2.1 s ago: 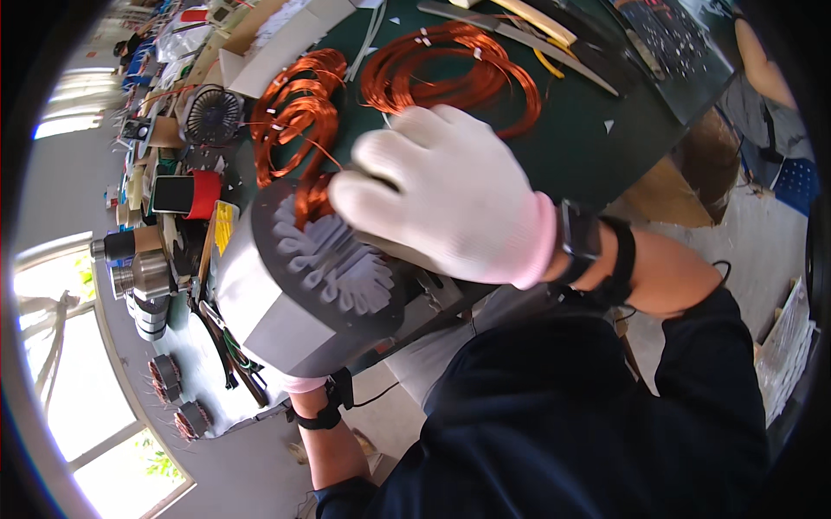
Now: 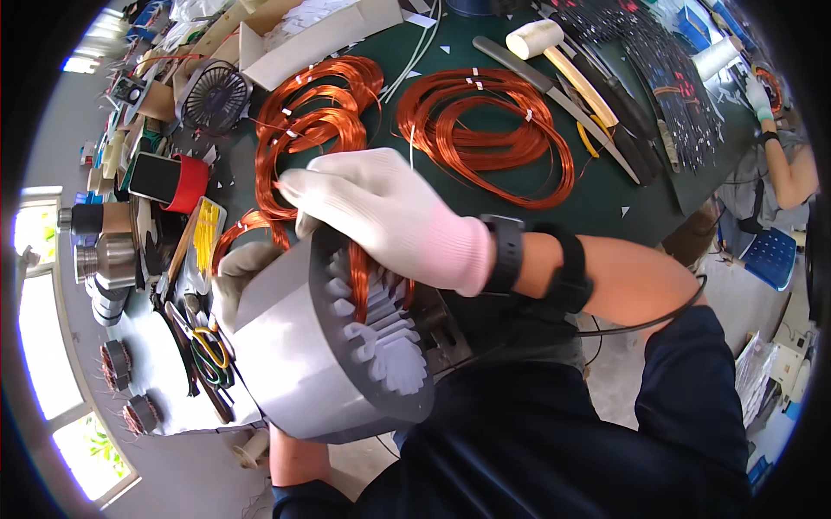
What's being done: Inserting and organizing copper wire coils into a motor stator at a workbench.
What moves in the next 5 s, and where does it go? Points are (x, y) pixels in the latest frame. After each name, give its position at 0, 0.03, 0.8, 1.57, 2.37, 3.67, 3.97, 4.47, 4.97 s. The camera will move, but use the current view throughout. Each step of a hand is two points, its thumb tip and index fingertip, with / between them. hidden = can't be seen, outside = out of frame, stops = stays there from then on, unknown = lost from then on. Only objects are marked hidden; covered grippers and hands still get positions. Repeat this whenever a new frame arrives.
white insulation paper strip: hidden hidden hidden hidden hidden (360, 434) (360, 438) (388, 448) (418, 297)
left hand: (243, 279)/(310, 249) (245, 283)/(311, 252) (384, 360)/(352, 330) (318, 369)/(285, 344) (329, 361)/(303, 336) (337, 441)/(334, 434) (372, 429)/(377, 430) (397, 438)/(376, 445) (297, 380)/(285, 359)
right hand: (286, 208)/(314, 224) (302, 219)/(320, 218) (462, 350)/(453, 334) (471, 285)/(443, 226) outside (407, 447)/(391, 445) (392, 454)/(368, 463) (413, 458)/(397, 465) (444, 303)/(437, 295)

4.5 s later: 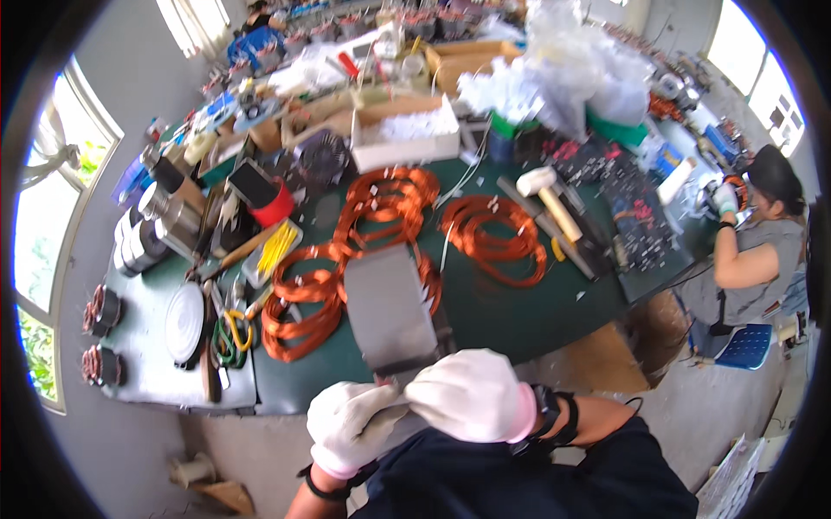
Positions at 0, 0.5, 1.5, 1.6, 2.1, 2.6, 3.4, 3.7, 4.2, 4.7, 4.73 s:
white insulation paper strip: (400, 394) (449, 303) (434, 312) (431, 305) (427, 305) (425, 305) (421, 308) (435, 312) stops
thin bundle of copper coils: (492, 239) (492, 239) (492, 239) (492, 239) (492, 239) (492, 239) (492, 239) (492, 239) (483, 220) stops
left hand: (401, 404)/(392, 391) (324, 363)/(321, 346) (354, 369)/(358, 363) (354, 377)/(359, 373) (349, 388)/(358, 389) (309, 416)/(311, 409) (331, 359)/(324, 342) (299, 341)/(299, 321) (348, 239)/(325, 217) (376, 189)/(355, 176) (377, 188)/(356, 175)
right hand: (416, 404)/(411, 390) (456, 318)/(453, 308) (443, 329)/(442, 318) (436, 330)/(434, 318) (436, 329)/(430, 318) (436, 330)/(430, 318) (438, 330)/(430, 316) (496, 277)/(501, 259) (494, 253)/(477, 239) stops

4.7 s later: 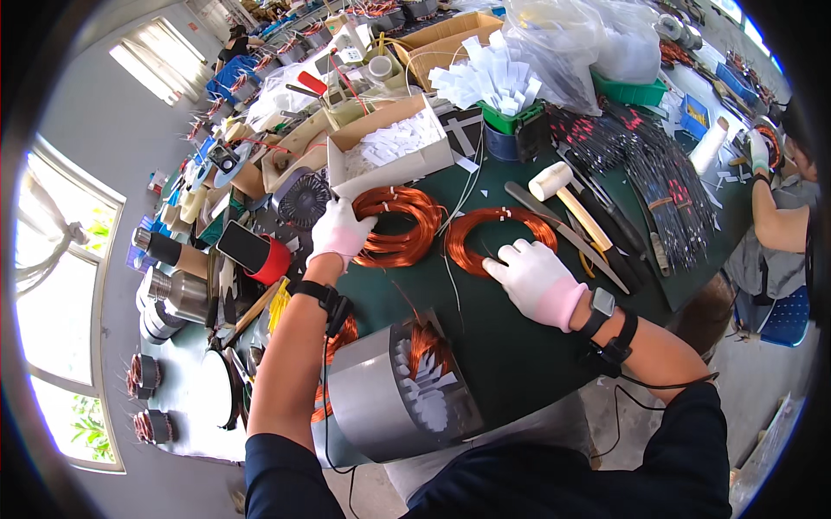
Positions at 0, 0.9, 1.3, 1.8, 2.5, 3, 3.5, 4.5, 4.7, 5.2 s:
thick bundle of copper coils: (395, 226) (375, 252) (283, 296) (220, 444) (533, 418) (500, 259) (509, 277) stops
thin bundle of copper coils: (500, 240) (495, 248) (417, 229) (385, 247) stops
single taped copper coil: hidden hidden hidden hidden hidden hidden hidden (505, 413) (513, 437) (514, 448)
left hand: (371, 219)/(345, 207) (336, 245)/(332, 230) (237, 299)/(241, 253) (163, 410)/(139, 373) (489, 452)/(507, 418) (329, 459)/(302, 438) (347, 448)/(325, 430) (430, 461)/(463, 465) (429, 454)/(459, 463) (419, 459)/(453, 474)
right hand: (512, 278)/(495, 262) (498, 218)/(492, 206) (411, 199)/(403, 194) (453, 318)/(439, 237) (555, 386)/(540, 369) (512, 218)/(504, 207) (528, 270)/(515, 252) (583, 350)/(575, 339) (593, 337)/(596, 326) (585, 390)/(565, 375)

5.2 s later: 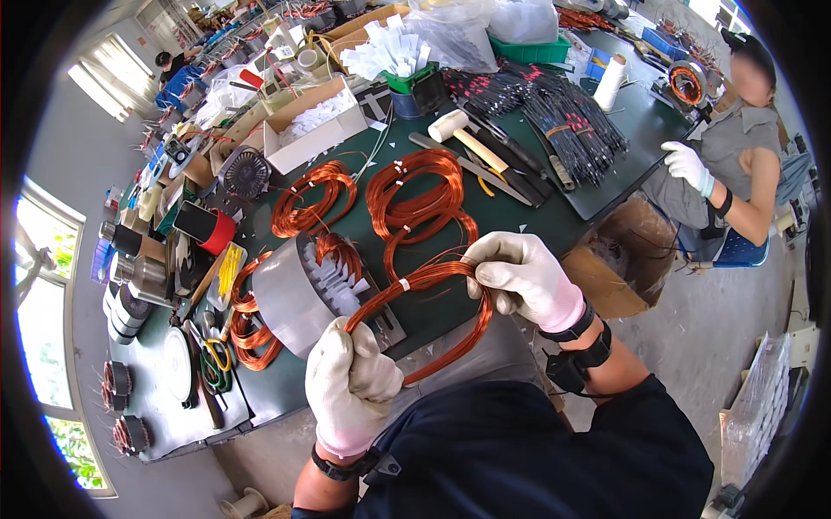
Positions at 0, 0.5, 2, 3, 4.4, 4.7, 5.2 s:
single taped copper coil: (418, 324) (380, 303) (388, 364) (395, 329) (385, 352) (399, 335) (410, 335)
left hand: (324, 330)/(360, 351) (281, 330)/(323, 347) (433, 375)/(433, 343) (393, 348)/(339, 296) (365, 347)/(348, 309) (375, 338)/(361, 322) (361, 344)/(352, 327)
right hand: (481, 268)/(462, 262) (514, 253)/(506, 244) (403, 347)/(370, 325) (417, 304)/(388, 287) (397, 348)/(370, 341) (400, 315)/(382, 303) (384, 373)/(378, 357)

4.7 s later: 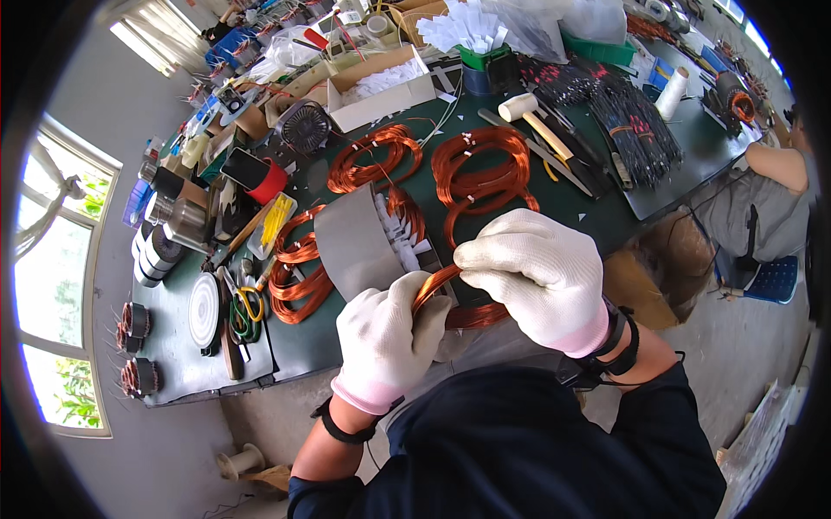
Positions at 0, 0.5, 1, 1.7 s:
single taped copper coil: (467, 296) (472, 299) (458, 298) (459, 324)
left hand: (436, 299)/(426, 279) (420, 302)/(417, 282) (397, 313)/(394, 290) (400, 345)/(402, 316)
right hand: (474, 274)/(463, 256) (438, 336)/(434, 320) (466, 339)/(469, 329) (446, 375)/(442, 366)

